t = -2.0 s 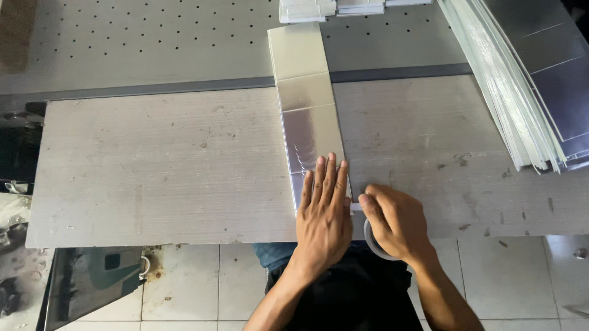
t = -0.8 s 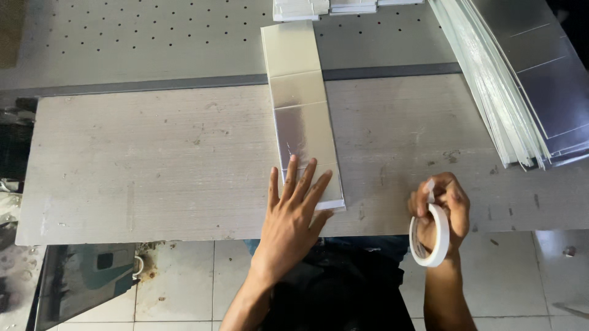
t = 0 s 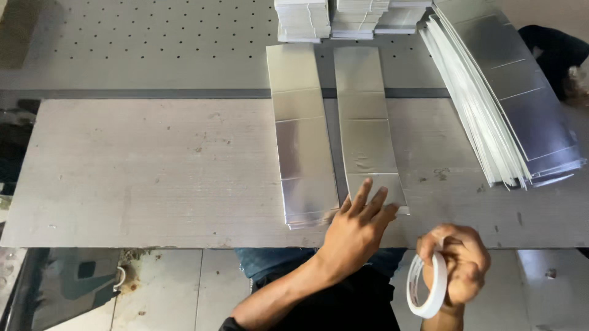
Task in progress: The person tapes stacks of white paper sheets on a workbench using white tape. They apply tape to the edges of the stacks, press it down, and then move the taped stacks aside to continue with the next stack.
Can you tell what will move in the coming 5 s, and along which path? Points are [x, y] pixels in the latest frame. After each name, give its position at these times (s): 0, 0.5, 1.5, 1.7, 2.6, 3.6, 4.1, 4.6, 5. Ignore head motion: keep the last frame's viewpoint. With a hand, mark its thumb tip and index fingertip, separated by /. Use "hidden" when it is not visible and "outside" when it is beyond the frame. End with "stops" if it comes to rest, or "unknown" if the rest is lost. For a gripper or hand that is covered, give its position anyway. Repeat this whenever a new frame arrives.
white tape roll: [427, 284] [395, 278] [316, 249] [316, 249] hidden [367, 247] stops
left hand: [387, 218]/[395, 203] [363, 230]/[370, 208] [279, 234]/[290, 205] [281, 232]/[290, 209] [288, 221]/[292, 206] [290, 222]/[297, 205] [290, 221]/[297, 205] [302, 216]/[306, 194] [297, 211]/[306, 189]
right hand: [469, 267]/[439, 232] [423, 281]/[403, 225] [293, 214]/[297, 217] [293, 212]/[299, 221] [294, 214]/[302, 217] [338, 212]/[354, 223] stops

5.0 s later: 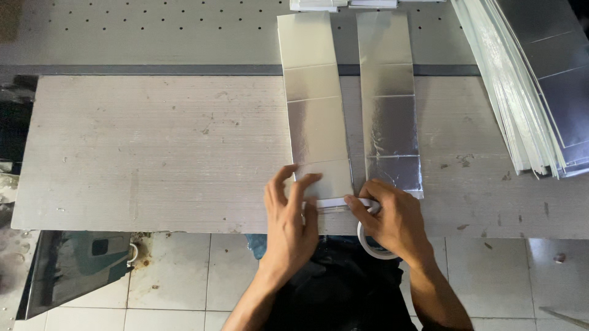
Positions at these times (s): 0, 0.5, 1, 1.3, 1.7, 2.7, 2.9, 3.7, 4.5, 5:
white tape roll: [378, 238] [380, 238] [409, 250] [444, 237] [444, 237] [366, 266] [339, 242] [335, 240] [362, 237] [379, 235]
silver creased paper sheet: [315, 109] [315, 109] [315, 109] [315, 109] [328, 105] [396, 106] stops
left hand: [309, 200]/[319, 177] [349, 197]/[359, 163] [350, 197]/[358, 165] [337, 208]/[338, 172] [353, 206]/[360, 186] [310, 206]/[312, 186] [289, 212]/[298, 198] [285, 211]/[296, 198] [297, 208]/[303, 196] [297, 212]/[304, 201]
right hand: [349, 199]/[367, 210] [362, 195]/[364, 209] [430, 229]/[421, 232] [473, 198]/[455, 206] [473, 197]/[457, 207] [380, 250]/[344, 218] [327, 222]/[337, 235] [306, 204]/[315, 214] [306, 206]/[320, 202] [351, 210]/[359, 217]

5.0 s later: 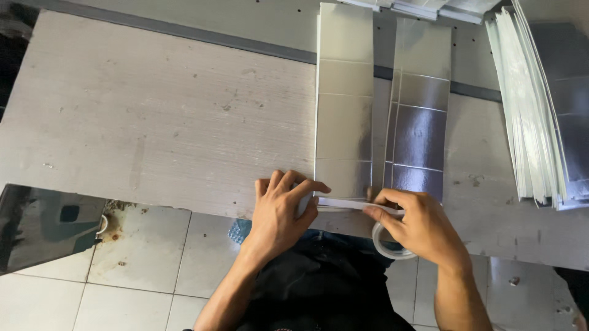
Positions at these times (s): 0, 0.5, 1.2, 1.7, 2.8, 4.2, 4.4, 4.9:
white tape roll: [394, 239] [392, 241] [391, 241] [390, 242] [429, 265] [439, 288] [427, 273] [357, 237]
silver creased paper sheet: [345, 105] [345, 105] [345, 105] [345, 105] [345, 105] [438, 124] stops
left hand: [316, 205]/[325, 195] [318, 202]/[329, 192] [343, 204]/[330, 191] [323, 194]/[330, 189] [375, 196]/[380, 161] [442, 227]/[461, 200] [381, 219]/[392, 196] [320, 207]/[323, 184]
right hand: [369, 211]/[375, 219] [369, 202]/[377, 214] [364, 202]/[377, 215] [367, 202]/[380, 215] [440, 256]/[432, 261] [452, 270]/[443, 258] [454, 284]/[422, 223] [342, 211]/[345, 218]

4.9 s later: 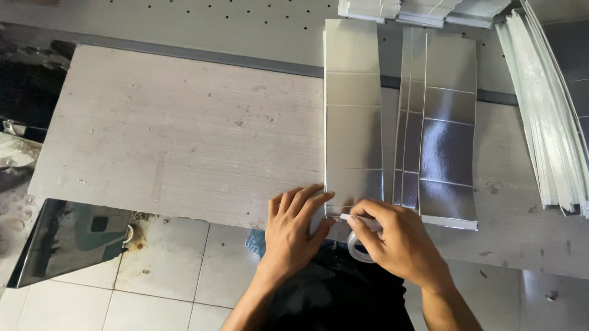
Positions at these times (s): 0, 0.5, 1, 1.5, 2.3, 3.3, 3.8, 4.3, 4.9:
white tape roll: [366, 246] [357, 242] [357, 246] [402, 244] [407, 246] [408, 249] [405, 248] [407, 264] [479, 263]
left hand: [330, 216]/[332, 194] [312, 218]/[331, 193] [326, 212]/[334, 197] [327, 213]/[333, 203] [327, 212]/[337, 199] [336, 206]/[339, 199] [366, 210]/[387, 173] [378, 207]/[384, 171] [378, 204]/[395, 187]
right hand: [351, 220]/[354, 227] [336, 208]/[344, 216] [336, 207]/[340, 214] [366, 211]/[376, 218] [381, 210]/[389, 222] [376, 213]/[391, 222] [387, 201]/[397, 226] [389, 216]/[403, 240] [512, 268]/[477, 215]

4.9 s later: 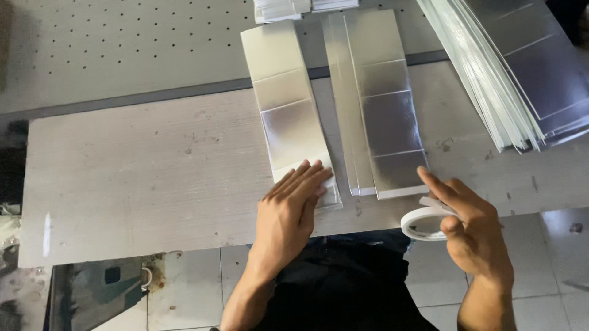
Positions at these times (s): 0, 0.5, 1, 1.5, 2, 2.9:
white tape roll: [429, 223] [429, 240] [333, 237] [322, 238] [340, 233] [373, 223]
silver creased paper sheet: [287, 110] [381, 99] stops
left hand: [321, 193]/[332, 173] [410, 188]/[421, 176] [274, 212]/[284, 199] [275, 211]/[286, 202] [286, 212]/[286, 200] [288, 211]/[289, 200]
right hand: [453, 221]/[422, 177] [425, 235]/[419, 234] [306, 214]/[316, 222] [290, 209]/[300, 215] [287, 210]/[299, 210] [332, 201]/[360, 201]

